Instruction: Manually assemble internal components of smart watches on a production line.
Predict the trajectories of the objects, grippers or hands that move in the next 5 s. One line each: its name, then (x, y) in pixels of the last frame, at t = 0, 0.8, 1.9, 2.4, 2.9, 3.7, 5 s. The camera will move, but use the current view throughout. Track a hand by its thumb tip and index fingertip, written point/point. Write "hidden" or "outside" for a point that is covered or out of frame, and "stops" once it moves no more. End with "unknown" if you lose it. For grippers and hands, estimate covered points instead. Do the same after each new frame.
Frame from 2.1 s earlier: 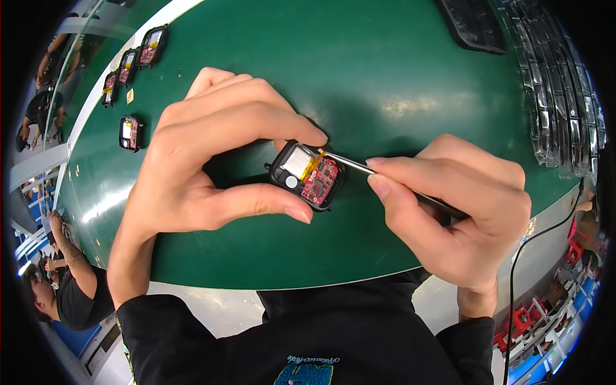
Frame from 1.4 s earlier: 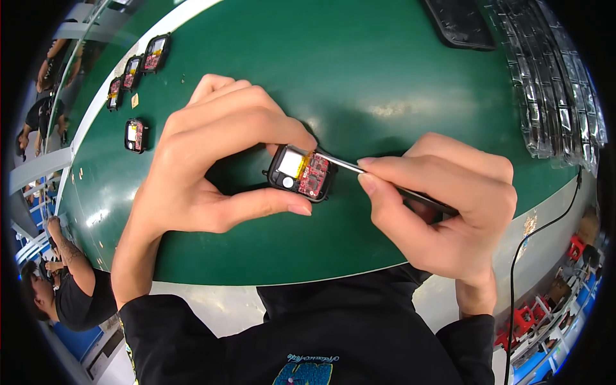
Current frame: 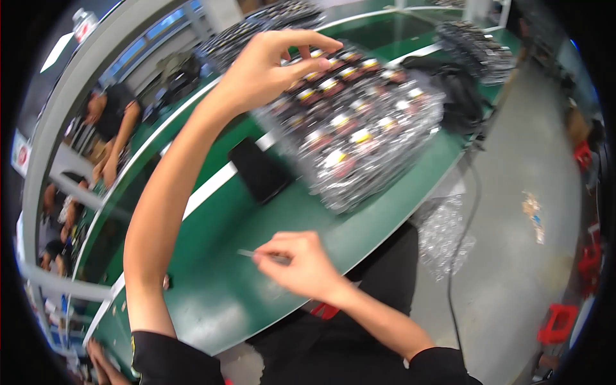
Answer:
metal tweezers: (262, 256) (271, 257) (264, 268) (262, 268) (262, 269) (264, 273) (268, 256)
open black smartwatch case: hidden (197, 247) (240, 273) (239, 272) (235, 275) (236, 278) (238, 274)
left hand: (329, 68)/(339, 50) (209, 260)/(203, 236) (247, 298)/(239, 262) (247, 300)/(236, 260) (239, 302)/(235, 264) (242, 301)/(236, 269) (244, 292)/(238, 263)
right hand: (261, 257)/(260, 253) (270, 257)/(268, 250) (268, 268)/(263, 265) (272, 270)/(260, 261) (273, 271)/(260, 264) (274, 273)/(263, 268) (269, 256)/(265, 251)

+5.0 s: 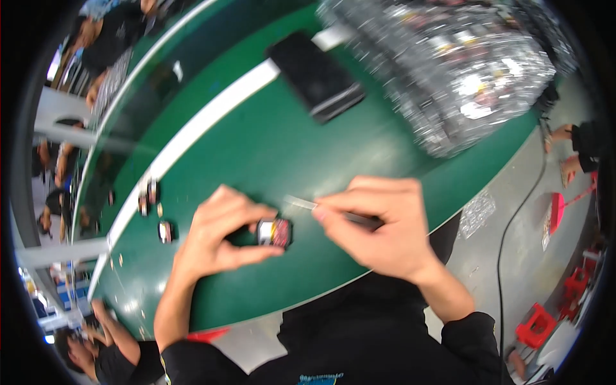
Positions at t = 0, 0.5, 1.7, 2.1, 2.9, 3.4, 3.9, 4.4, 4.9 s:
metal tweezers: (325, 210) (319, 205) (327, 214) (328, 203) (325, 213) (317, 219) (317, 220) (310, 218) (316, 222)
open black smartwatch case: (274, 233) (478, 69) hidden hidden hidden hidden hidden hidden hidden
open black smartwatch case: (154, 192) hidden (163, 187) (281, 218) (284, 223) (286, 228) (282, 224) (282, 225) (278, 231)
left hand: (275, 251)/(270, 213) (495, 104)/(495, 36) (172, 199)/(168, 175) (289, 233)/(287, 195) (282, 249)/(280, 205) (285, 262)/(278, 206) (284, 259)/(270, 199) (283, 262)/(270, 205) (280, 270)/(272, 211)
right hand: (326, 210)/(322, 203) (319, 209)/(313, 201) (324, 215)/(322, 204) (326, 209)/(325, 196) (330, 217)/(326, 206) (324, 221)/(317, 217) (326, 224)/(316, 215) (325, 221)/(310, 208) (327, 225)/(315, 217)

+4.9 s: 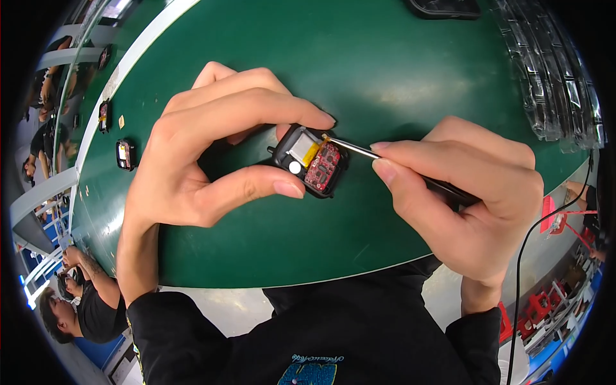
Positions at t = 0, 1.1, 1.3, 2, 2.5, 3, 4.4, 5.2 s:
metal tweezers: (381, 159) (383, 168) (410, 143) (429, 130) (403, 122) (421, 126) (395, 158) (378, 158)
open black smartwatch case: (104, 57) (104, 57) (104, 57) (104, 57) (104, 57) (119, 14) (321, 161) (320, 161)
left hand: (303, 231)/(302, 122) (302, 213)/(305, 133) (295, 197)/(307, 127) unknown
right hand: (395, 168)/(386, 151) (393, 174)/(384, 161) (416, 150)/(413, 134) (421, 126)/(413, 106) (400, 123)/(392, 105) (419, 131)/(414, 114) (408, 168)/(402, 155) (394, 167)/(390, 144)

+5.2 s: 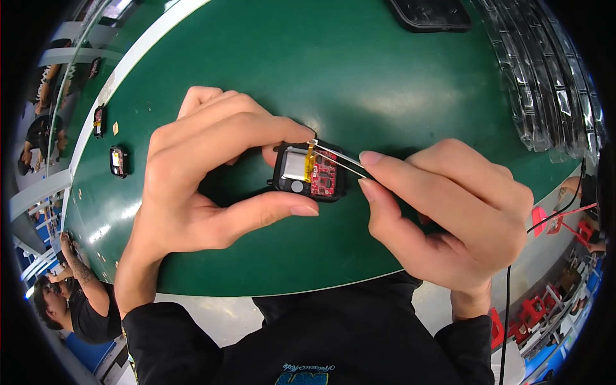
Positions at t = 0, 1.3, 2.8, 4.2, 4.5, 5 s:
metal tweezers: (364, 170) (367, 185) (363, 188) (421, 142) (414, 150) (432, 140)
open black smartwatch case: (309, 171) (297, 192) (294, 189) hidden hidden hidden
open black smartwatch case: (93, 68) (93, 68) (93, 68) hidden hidden (258, 78)
left hand: (302, 224)/(289, 134) (294, 251)/(287, 157) (289, 236)/(287, 155) unknown
right hand: (380, 179)/(375, 157) (385, 189)/(369, 173) (382, 189)/(372, 178) (414, 141)/(409, 126) (410, 150)/(406, 133) (426, 141)/(429, 123)

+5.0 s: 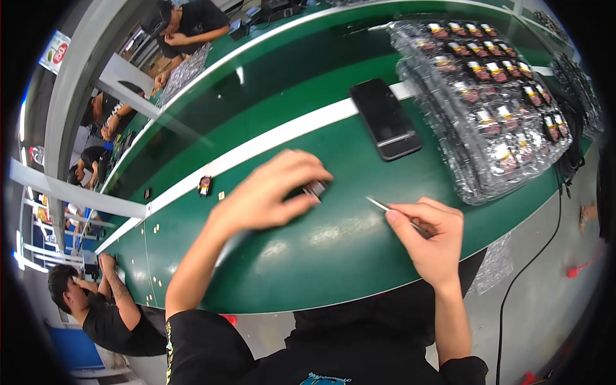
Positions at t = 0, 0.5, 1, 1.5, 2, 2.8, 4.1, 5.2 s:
metal tweezers: (395, 213) (391, 212) (374, 208) (363, 231) (362, 230) (360, 233) (374, 217) (379, 214)
open black smartwatch case: (315, 189) (327, 214) (329, 216) (332, 235) (330, 233) (326, 237) (329, 247) hidden
left hand: (313, 201)/(327, 177) (324, 240)/(318, 183) (318, 239)/(318, 196) (327, 263)/(327, 215) (325, 264)/(324, 213) (319, 267)/(322, 220) (328, 262)/(334, 227) (253, 151)/(253, 138)
right hand: (392, 214)/(392, 205) (392, 215)/(390, 206) (377, 215)/(374, 201) (369, 234)/(365, 228) (371, 234)/(365, 225) (371, 236)/(361, 227) (368, 217)/(368, 207) (377, 213)/(377, 205)

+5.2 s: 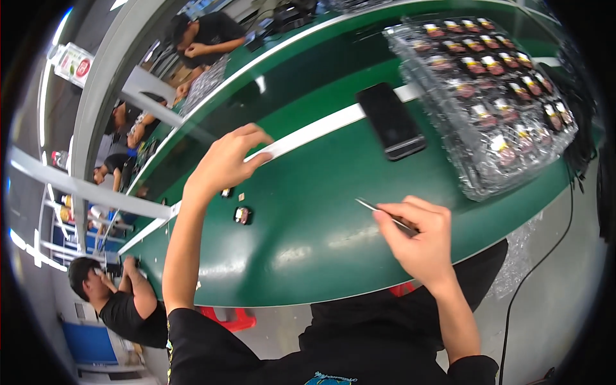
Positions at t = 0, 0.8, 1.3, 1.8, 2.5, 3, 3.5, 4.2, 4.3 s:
metal tweezers: (385, 215) (383, 213) (383, 223) (370, 233) (365, 232) (369, 235) stops
open black smartwatch case: (227, 192) (334, 222) (342, 227) (344, 237) (341, 235) (338, 238) stops
left hand: (269, 156)/(269, 145) (329, 240)/(344, 206) (336, 248)/(342, 210) (337, 263)/(342, 218) (336, 263)/(335, 217) (331, 266)/(334, 222) (332, 265)/(336, 225) stops
right hand: (382, 213)/(383, 206) (383, 214)/(383, 205) (384, 225)/(381, 216) (377, 237)/(371, 229) (376, 239)/(366, 224) (375, 239)/(370, 229) stops

